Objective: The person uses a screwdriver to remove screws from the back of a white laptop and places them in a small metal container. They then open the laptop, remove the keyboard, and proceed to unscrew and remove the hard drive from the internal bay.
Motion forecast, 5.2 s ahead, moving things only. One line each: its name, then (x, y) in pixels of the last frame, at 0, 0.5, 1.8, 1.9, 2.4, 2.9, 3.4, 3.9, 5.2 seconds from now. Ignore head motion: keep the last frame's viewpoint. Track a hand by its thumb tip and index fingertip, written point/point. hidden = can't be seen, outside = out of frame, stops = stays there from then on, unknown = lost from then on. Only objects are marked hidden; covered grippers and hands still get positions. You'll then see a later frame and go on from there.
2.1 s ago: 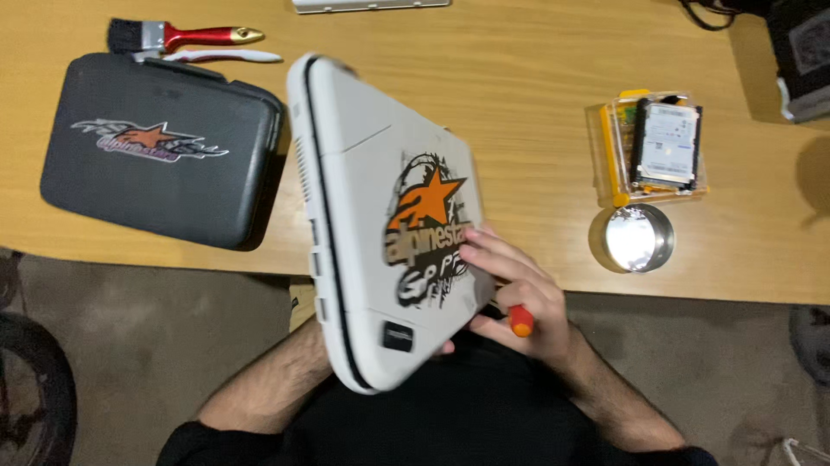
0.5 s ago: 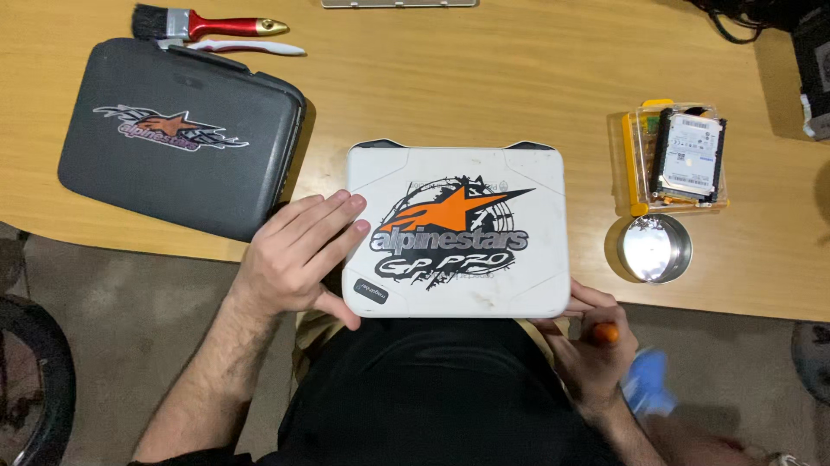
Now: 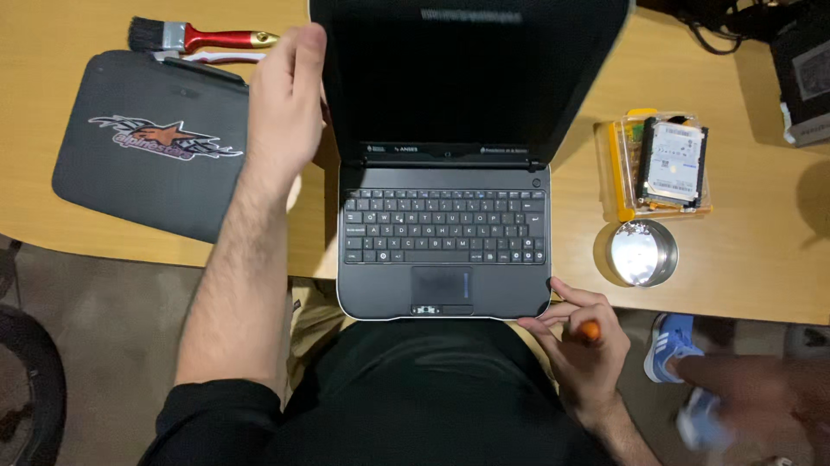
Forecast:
orange-handled screwdriver: (589, 331) (586, 319) (561, 199) (561, 199) (561, 199) (561, 199) (559, 197) (484, 163) (451, 164)
black laptop keyboard: (444, 227) (444, 227) (456, 231) (457, 240) (444, 264) stops
left hand: (311, 29)/(331, 65) (398, 224)/(367, 180) (407, 230)/(392, 192) (396, 230)/(389, 217) (390, 278)/(398, 282) (413, 293)/(406, 249) (430, 296)/(420, 218) (432, 295)/(419, 224) (432, 298)/(415, 231)
right hand: (524, 323)/(572, 336) (521, 326)/(565, 311) (529, 249)/(546, 227) (530, 255)/(543, 236) (516, 282)/(524, 276) (492, 278)/(499, 260) (551, 208)/(568, 184) (464, 180)/(470, 164) (426, 184)/(444, 155)

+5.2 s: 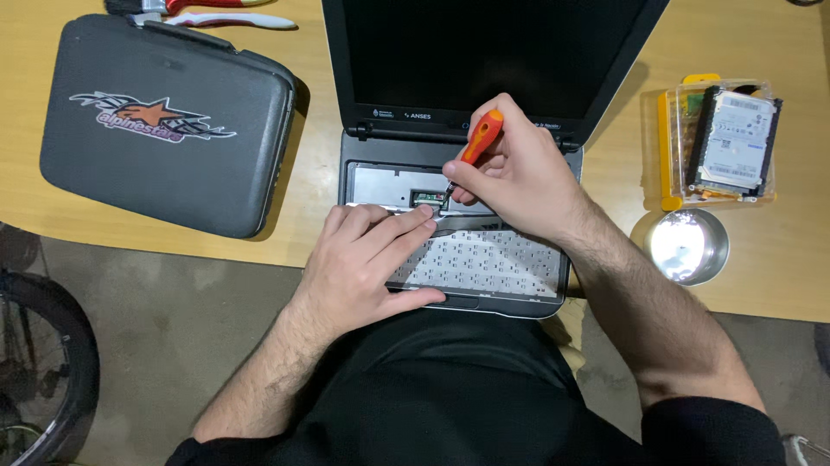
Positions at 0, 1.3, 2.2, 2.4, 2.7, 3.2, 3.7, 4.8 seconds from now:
orange-handled screwdriver: (473, 150) (450, 151) (449, 148) (449, 145) (472, 145) (477, 156) (481, 149) (596, 187)
left hand: (449, 297)/(430, 225) (449, 298)/(431, 226) (449, 296)/(431, 227) (448, 296)/(431, 226) (446, 297)/(430, 227) (446, 298)/(430, 227) (446, 298)/(432, 227) (433, 306)/(426, 257)
right hand: (444, 172)/(465, 137) (422, 178)/(443, 143) (417, 176)/(444, 142) (417, 173)/(440, 140) (438, 172)/(460, 139) (445, 177)/(468, 145) (447, 172)/(471, 139) (587, 199)/(594, 154)

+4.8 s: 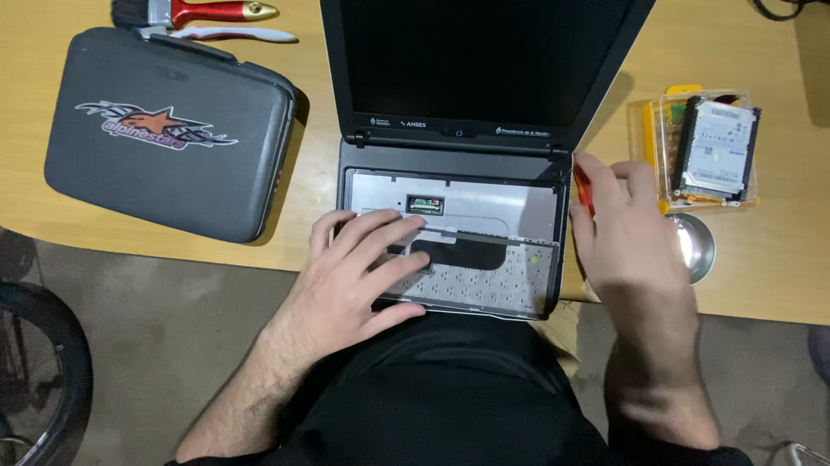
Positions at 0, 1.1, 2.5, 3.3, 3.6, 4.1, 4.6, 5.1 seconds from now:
orange-handled screwdriver: (585, 192) (584, 190) (584, 190) (638, 181) (626, 212) (625, 208) stops
black laptop keyboard: (450, 272) (444, 300) stops
left hand: (429, 308)/(422, 260) (398, 316)/(380, 242) (390, 308)/(393, 265) (382, 316)/(390, 264) (392, 299)/(398, 266) stops
right hand: (577, 204)/(583, 161) (532, 303)/(509, 256) (568, 366)/(526, 278) (633, 196)/(638, 181) (598, 207)/(657, 190) (601, 201)/(649, 191) (603, 196)/(645, 191) (598, 197)/(638, 189)

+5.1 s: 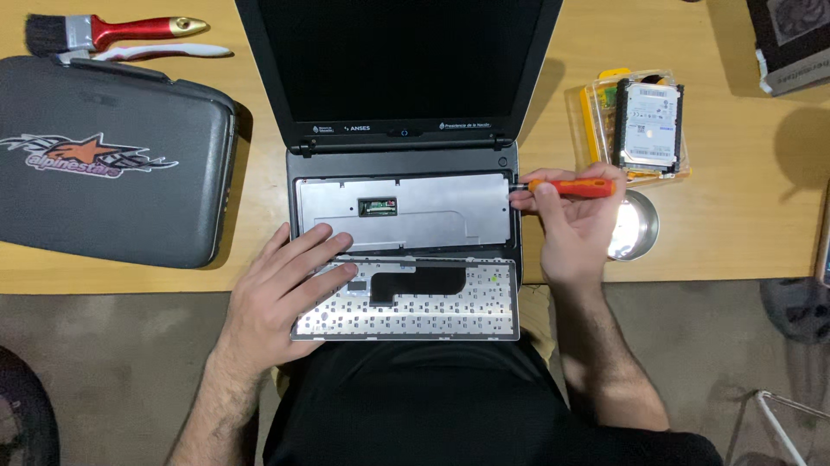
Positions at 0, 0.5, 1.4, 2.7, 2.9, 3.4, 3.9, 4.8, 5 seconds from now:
orange-handled screwdriver: (568, 188) (581, 189) (582, 225) (544, 176) stops
black laptop keyboard: (407, 299) (407, 299) (406, 254) (410, 238) (408, 238) (452, 280) (591, 279) (713, 203) (713, 203)
left hand: (360, 310)/(361, 273) (358, 316)/(360, 272) (334, 267)/(315, 249) (332, 250)/(304, 227) (332, 253)/(300, 233) (390, 282)/(371, 227) (594, 247)/(586, 217) (604, 327)/(606, 303) (564, 346)/(576, 304)
right hand: (545, 184)/(580, 172) (578, 183)/(600, 173) (533, 216)/(594, 214) (481, 232)/(508, 208) (482, 232)/(506, 202) (568, 304)/(578, 265) (678, 347)/(667, 322) (665, 311)/(661, 339) (560, 275)/(576, 232)

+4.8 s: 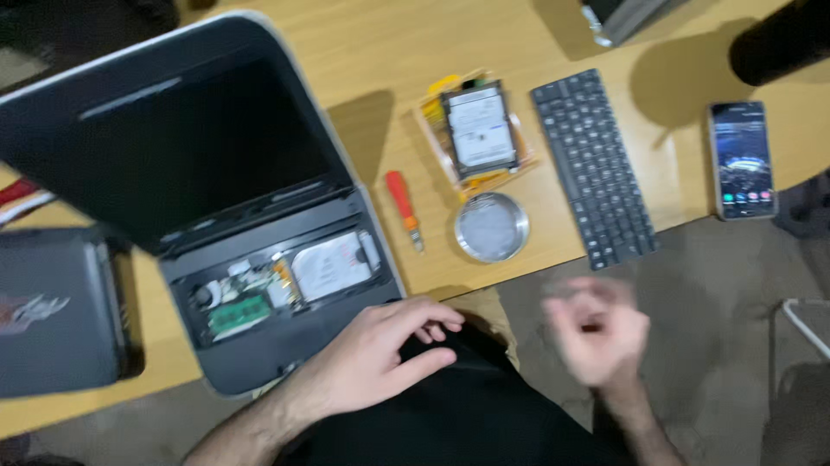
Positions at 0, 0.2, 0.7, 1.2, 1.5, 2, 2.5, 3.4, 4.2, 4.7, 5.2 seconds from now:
white laptop with stickers: (266, 236) (266, 236) (266, 236) (271, 240) (273, 242) (265, 245) (259, 246) (261, 252) (250, 239) (245, 220) (238, 219)
orange-handled screwdriver: (405, 208) (405, 208) (401, 203) (406, 265) (412, 265) (411, 266) (288, 237) (260, 233) (290, 235) (292, 228) (285, 244)
left hand: (451, 355)/(460, 326) (422, 381)/(432, 334) (291, 365)/(277, 368) (209, 331)/(149, 293) (225, 335)/(154, 299) (231, 343)/(148, 305) (167, 288)/(97, 254) (162, 264)/(152, 240) (161, 254)/(133, 221) (162, 239)/(130, 205) (163, 241)/(131, 204)
right hand: (554, 300)/(560, 328) (434, 299)/(429, 259) (394, 225)/(398, 161) (378, 283)/(382, 263) (385, 282)/(389, 260) (386, 276)/(390, 259) (261, 267)/(236, 213) (236, 258)/(203, 204) (260, 252)/(245, 214) (270, 242)/(247, 212) (286, 255)/(248, 228)

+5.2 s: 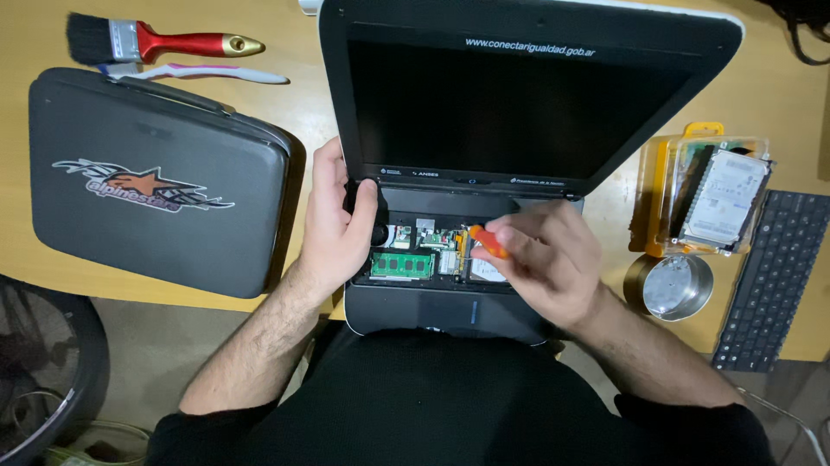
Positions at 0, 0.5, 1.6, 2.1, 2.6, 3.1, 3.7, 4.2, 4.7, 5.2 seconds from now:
orange-handled screwdriver: (486, 239) (480, 232) (490, 233) (498, 233) (490, 227) (490, 222) (507, 225) stops
left hand: (369, 186)/(358, 136) (367, 183)/(358, 136) (445, 239)/(445, 227) (441, 237)/(438, 229) (440, 236)/(438, 232) (441, 236)/(436, 234) (456, 241)/(447, 229) (450, 233)/(447, 227) stops
right hand: (492, 256)/(498, 233) (480, 253)/(483, 229) (504, 238)/(485, 222) (497, 247)/(495, 221) (505, 234)/(482, 218) (515, 228)/(482, 206) (528, 230)/(499, 213) (522, 233)/(494, 215) (523, 231)/(495, 214) (525, 234)/(498, 220)

